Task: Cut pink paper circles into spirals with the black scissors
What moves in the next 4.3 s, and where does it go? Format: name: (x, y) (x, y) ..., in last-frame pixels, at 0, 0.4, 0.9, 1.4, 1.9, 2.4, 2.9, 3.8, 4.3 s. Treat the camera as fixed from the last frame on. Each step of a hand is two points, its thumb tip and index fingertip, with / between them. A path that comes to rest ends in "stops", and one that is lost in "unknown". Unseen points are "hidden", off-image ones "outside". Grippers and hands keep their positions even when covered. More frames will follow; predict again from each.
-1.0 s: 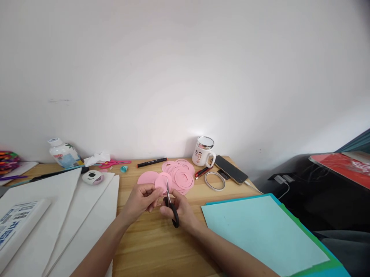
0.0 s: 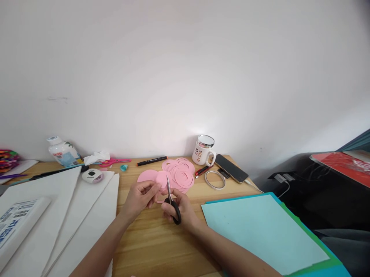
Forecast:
black scissors: (172, 202) (171, 204) (171, 203) (170, 204) (171, 205) (170, 205) (170, 207) (187, 186) (187, 185)
pink paper spiral: (164, 182) (164, 182) (164, 182) (163, 180) (163, 183) (164, 184) (164, 186) (176, 178) (178, 172)
small pink paper oval: hidden hidden hidden hidden hidden hidden hidden (131, 171) (168, 230)
left hand: (161, 185)/(157, 198) (165, 188)/(157, 202) (160, 184)/(156, 196) (161, 183)/(156, 197) (163, 187)/(159, 200) (161, 183)/(154, 200) (161, 185)/(153, 202) (135, 171)/(137, 177) (167, 218)/(166, 217)
right hand: (159, 208)/(164, 197) (158, 211)/(163, 199) (159, 208)/(163, 197) (158, 210)/(164, 198) (157, 214)/(162, 194) (158, 212)/(162, 196) (158, 211)/(161, 200) (178, 182)/(179, 183) (180, 174)/(182, 181)

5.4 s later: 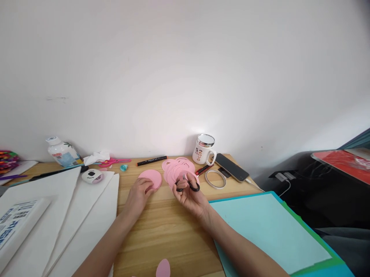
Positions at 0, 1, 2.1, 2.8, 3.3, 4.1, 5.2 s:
black scissors: (188, 183) (188, 180) (183, 189) (171, 206) stops
pink paper circle: (150, 179) (150, 180) (159, 180) (148, 174) (153, 180) (155, 180) (158, 176)
left hand: (154, 188)/(156, 187) (152, 185)/(156, 188) (152, 178)/(152, 178) (158, 180)/(153, 201) (163, 188)/(162, 191) (165, 188)/(163, 194) (162, 188)/(155, 206)
right hand: (187, 171)/(186, 176) (190, 171)/(181, 173) (168, 190)/(173, 182) (159, 222)/(161, 203) (161, 223)/(162, 207) (161, 219)/(165, 210) (160, 215)/(167, 202)

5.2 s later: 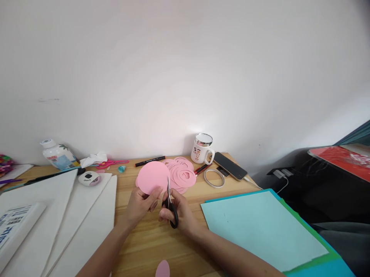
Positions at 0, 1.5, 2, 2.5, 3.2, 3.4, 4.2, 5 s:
left hand: (160, 189)/(153, 207) (165, 192)/(159, 199) (164, 192)/(158, 200) (162, 190)/(153, 204) (164, 192)/(155, 205) (164, 192)/(155, 206) (165, 192)/(158, 204) (162, 191)/(154, 206)

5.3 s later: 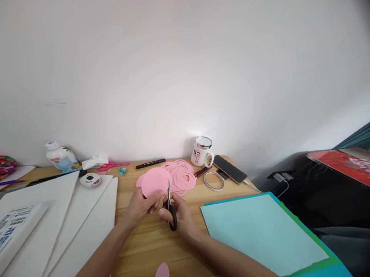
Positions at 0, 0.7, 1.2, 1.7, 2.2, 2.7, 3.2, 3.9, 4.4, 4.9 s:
right hand: (157, 213)/(166, 203) (161, 208)/(166, 200) (158, 210)/(165, 204) (158, 211)/(166, 198) (160, 208)/(166, 199) (157, 211)/(165, 199) (159, 209)/(165, 195) stops

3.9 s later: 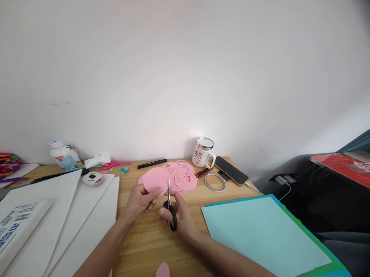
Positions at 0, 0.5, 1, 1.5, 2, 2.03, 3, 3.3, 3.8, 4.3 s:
right hand: (158, 211)/(165, 197) (159, 211)/(166, 195) (161, 208)/(167, 196) (161, 209)/(166, 196) (160, 208)/(167, 194) (161, 208)/(167, 194) (160, 208)/(167, 193) (161, 207)/(167, 193) (163, 205)/(168, 193) (159, 210)/(167, 193)

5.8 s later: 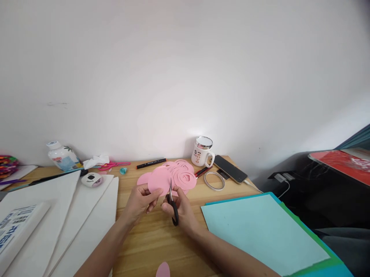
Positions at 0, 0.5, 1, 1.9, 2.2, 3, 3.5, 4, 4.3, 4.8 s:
left hand: (164, 189)/(155, 200) (163, 189)/(154, 197) (163, 188)/(156, 197) (163, 189)/(155, 198) (162, 189)/(153, 197) (163, 190)/(155, 198) (162, 188)/(154, 196) (158, 183)/(155, 190) (161, 185)/(156, 192) (162, 188)/(153, 197)

